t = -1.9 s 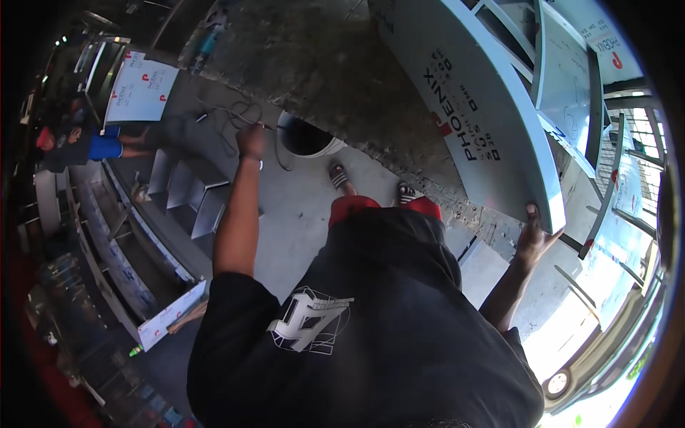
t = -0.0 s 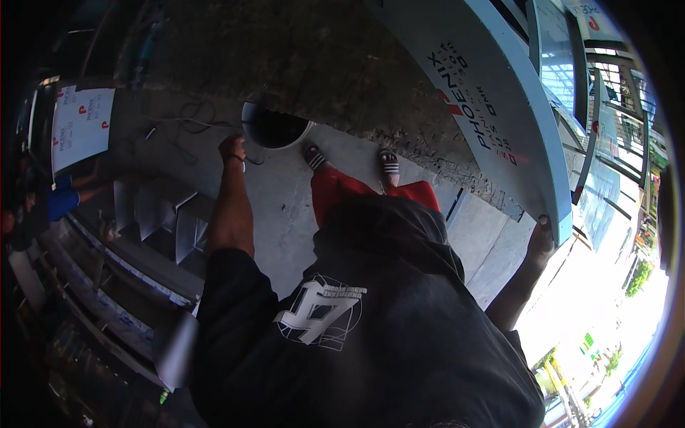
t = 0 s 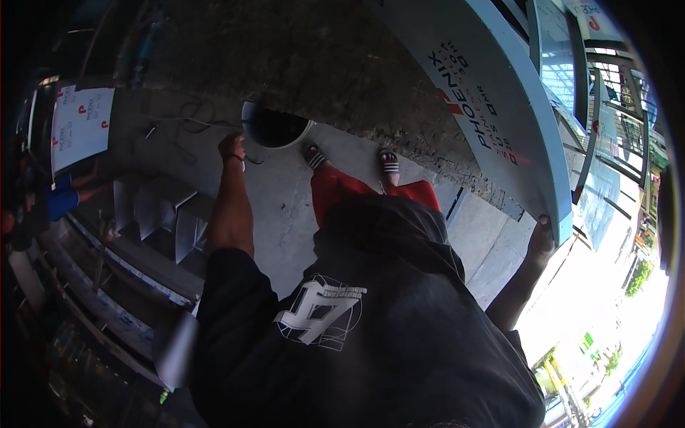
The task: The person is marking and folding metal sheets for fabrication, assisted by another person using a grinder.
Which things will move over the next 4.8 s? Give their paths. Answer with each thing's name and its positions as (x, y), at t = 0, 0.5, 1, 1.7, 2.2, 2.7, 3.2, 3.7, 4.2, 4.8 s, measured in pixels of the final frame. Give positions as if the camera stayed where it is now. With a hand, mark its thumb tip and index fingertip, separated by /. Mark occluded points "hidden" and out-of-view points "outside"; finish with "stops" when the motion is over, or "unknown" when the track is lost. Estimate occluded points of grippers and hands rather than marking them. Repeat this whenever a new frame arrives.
folded steel tray with blue protective film: (479, 102) (485, 105) (484, 106) (487, 106) (495, 108) (508, 104) (527, 132) (532, 136) (542, 124) (531, 118)
small flat-tipped copper tube: hidden hidden hidden hidden hidden (420, 171) (543, 219) (548, 213) stops
left hand: (242, 129)/(242, 130) (234, 117)/(236, 128) (240, 122)/(243, 127) (239, 125)/(243, 125) (249, 128)/(249, 128) (421, 170)/(414, 168) (547, 217)/(544, 209) (551, 208)/(550, 196) (552, 205)/(553, 200) (552, 217)/(544, 223)
right hand: (544, 214)/(556, 196) (542, 216)/(556, 196) (542, 217)/(554, 197) (543, 217)/(557, 196) (545, 222)/(558, 202) (525, 202)/(543, 183) (504, 216)/(529, 194) (512, 210)/(531, 194) (525, 200)/(542, 183) (523, 194)/(540, 181)

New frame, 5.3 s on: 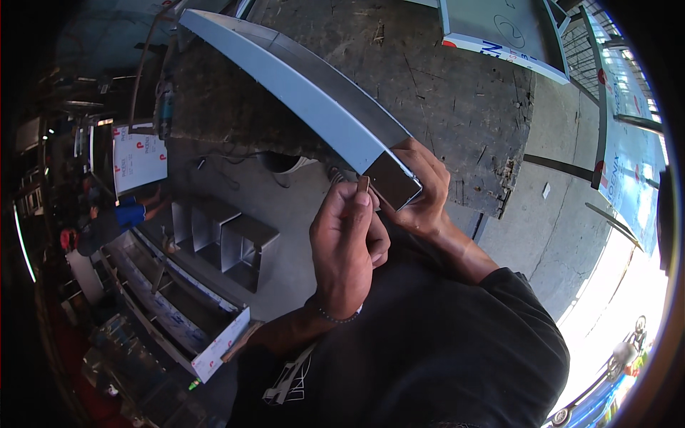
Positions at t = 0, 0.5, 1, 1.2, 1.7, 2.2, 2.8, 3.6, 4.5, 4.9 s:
folded steel tray with blue protective film: (308, 94) (307, 94) (303, 99) (302, 99) (300, 103) (300, 104) (301, 101) (258, 89) (290, 91) (316, 99)
small flat-tipped copper tube: (363, 186) (360, 189) (352, 191) (357, 192) (351, 196) (353, 194) (353, 193) (375, 182) (377, 138) (378, 130)
left hand: (361, 184)/(375, 199) (356, 189)/(373, 202) (343, 191)/(365, 201) (352, 198)/(371, 218) (345, 199)/(362, 225) (345, 197)/(364, 221) (349, 194)/(364, 221) (367, 183)/(382, 199) (357, 123)/(352, 119) (373, 137)/(365, 125)
right hand: (363, 186)/(381, 155) (360, 192)/(380, 159) (366, 185)/(377, 158) (366, 187)/(376, 161) (366, 189)/(376, 163) (359, 185)/(374, 164) (369, 187)/(375, 164) (389, 173)/(405, 153) (439, 142)/(448, 125) (453, 145)/(453, 135)

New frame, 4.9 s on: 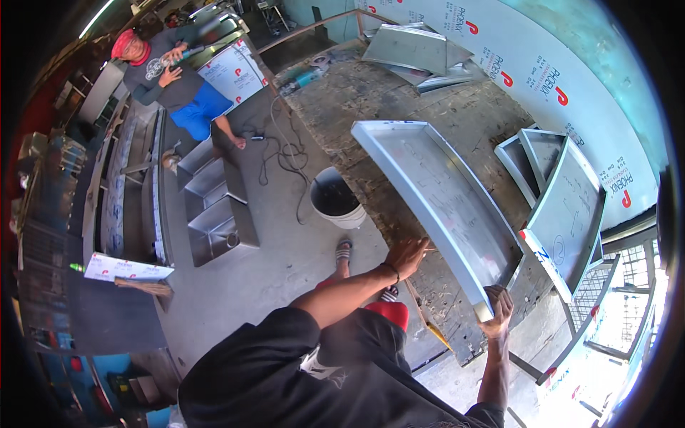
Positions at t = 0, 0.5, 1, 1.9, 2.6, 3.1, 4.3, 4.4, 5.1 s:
folded steel tray with blue protective film: (444, 201) (439, 209) (430, 204) (261, 131) stops
angle grinder with silver head and green disc: (182, 56) (182, 56) (182, 56) (162, 127) (165, 145) (160, 150) (159, 151) (160, 151) (170, 155)
left hand: (422, 251)/(425, 238) (301, 268)/(297, 267) (251, 231)/(252, 236) (224, 131)/(209, 135) (201, 133)/(194, 143) (188, 133)/(179, 144) (175, 136)/(169, 145) (174, 136)/(170, 145) (179, 139)/(170, 146)
right hand: (479, 296)/(486, 289) (469, 308)/(474, 290) (491, 273)/(497, 260) (188, 131)/(183, 120) (171, 144)/(169, 133) (167, 147)/(165, 135) (158, 149)/(156, 137) stops

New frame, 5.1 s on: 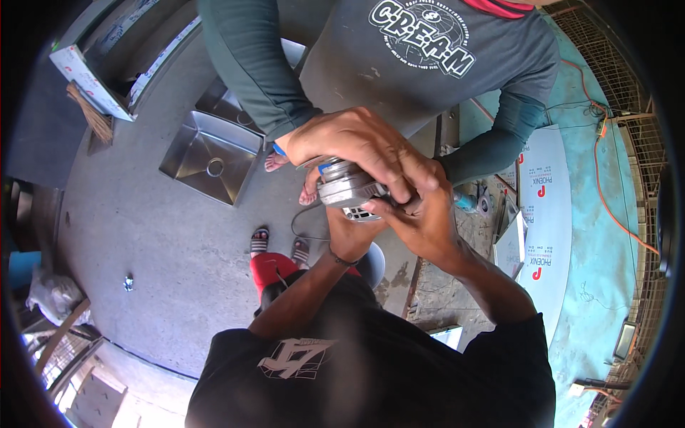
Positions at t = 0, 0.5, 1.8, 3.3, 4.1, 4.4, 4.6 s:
folded steel tray with blue protective film: (448, 338) (448, 338) (448, 338) (448, 338) (426, 414) (434, 426) outside
angle grinder with silver head and green disc: (353, 186) (354, 153) (374, 107) (441, 129) hidden hidden hidden
left hand: (399, 207)/(366, 166) (403, 181)/(358, 140) (431, 139)/(385, 90) (339, 272)/(333, 273) (369, 385)/(376, 381) (368, 390)/(383, 382) (374, 389)/(388, 380)
right hand: (370, 198)/(388, 152) (370, 162)/(384, 126) (402, 109)/(416, 80) (369, 353)/(375, 353) (366, 414)/(375, 415) (375, 422)/(377, 425) outside

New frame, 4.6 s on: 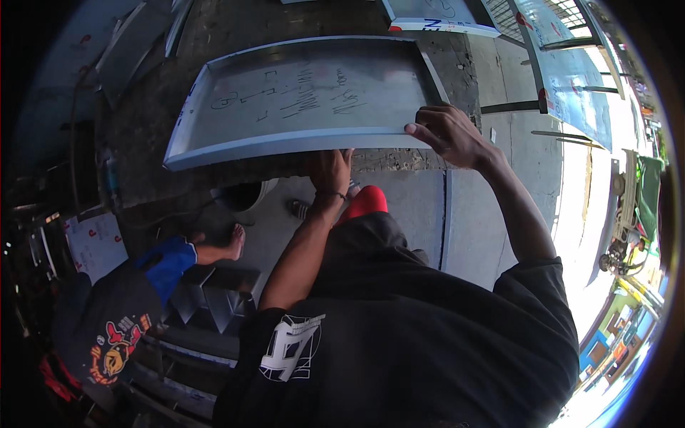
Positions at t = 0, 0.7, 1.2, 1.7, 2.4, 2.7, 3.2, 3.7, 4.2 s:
folded steel tray with blue protective film: (308, 102) (254, 182) (333, 100) (352, 84) (296, 57) (299, 52) (299, 42) outside outside
small flat-tipped copper tube: hidden (327, 173) (350, 52) (368, 15) (426, 84) (417, 104) (441, 85) (421, 77) (405, 72)
left hand: (351, 145)/(329, 130) (308, 165)/(310, 164) (346, 57)/(331, 60) (363, 17)/(346, 20) (408, 79)/(392, 62) (421, 101)/(408, 95) (452, 86)/(438, 65) (443, 84)/(429, 58) (430, 87)/(410, 61)
right hand: (403, 133)/(429, 136) (450, 72)/(407, 109) (439, 44)/(385, 114) (454, 51)/(406, 79) (398, 100)/(414, 46) (398, 86)/(414, 38) (394, 84)/(409, 37) (399, 97)/(408, 62) (400, 91)/(420, 42)

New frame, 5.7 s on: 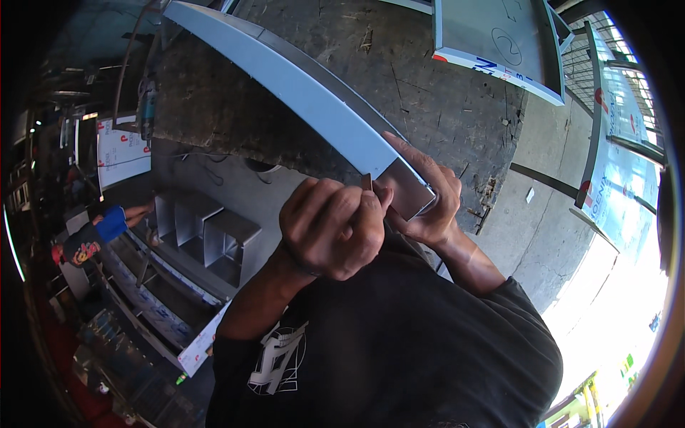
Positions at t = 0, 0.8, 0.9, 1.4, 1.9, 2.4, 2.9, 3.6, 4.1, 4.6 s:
folded steel tray with blue protective film: (305, 94) (300, 97) (300, 97) (304, 94) (307, 89) (298, 69) (295, 63) (314, 91) stops
small flat-tipped copper tube: (367, 185) (367, 196) (365, 191) (369, 190) (335, 181) hidden hidden (356, 199) (361, 206) (344, 185)
left hand: (382, 189)/(370, 194) (378, 202)/(371, 207) (377, 195)/(369, 199) (381, 194)/(372, 202) (340, 171)/(344, 144) (378, 194)/(369, 173) (381, 197)/(372, 174) (345, 193)/(363, 168) (341, 198)/(359, 177) (333, 182)/(343, 154)
right hand: (373, 181)/(389, 131) (367, 186)/(381, 136) (372, 188)/(383, 135) (371, 180)/(386, 131) (367, 186)/(387, 132) (377, 190)/(403, 127) (388, 182)/(411, 125) (361, 188)/(379, 135) (358, 191)/(374, 141) (359, 192)/(373, 145)

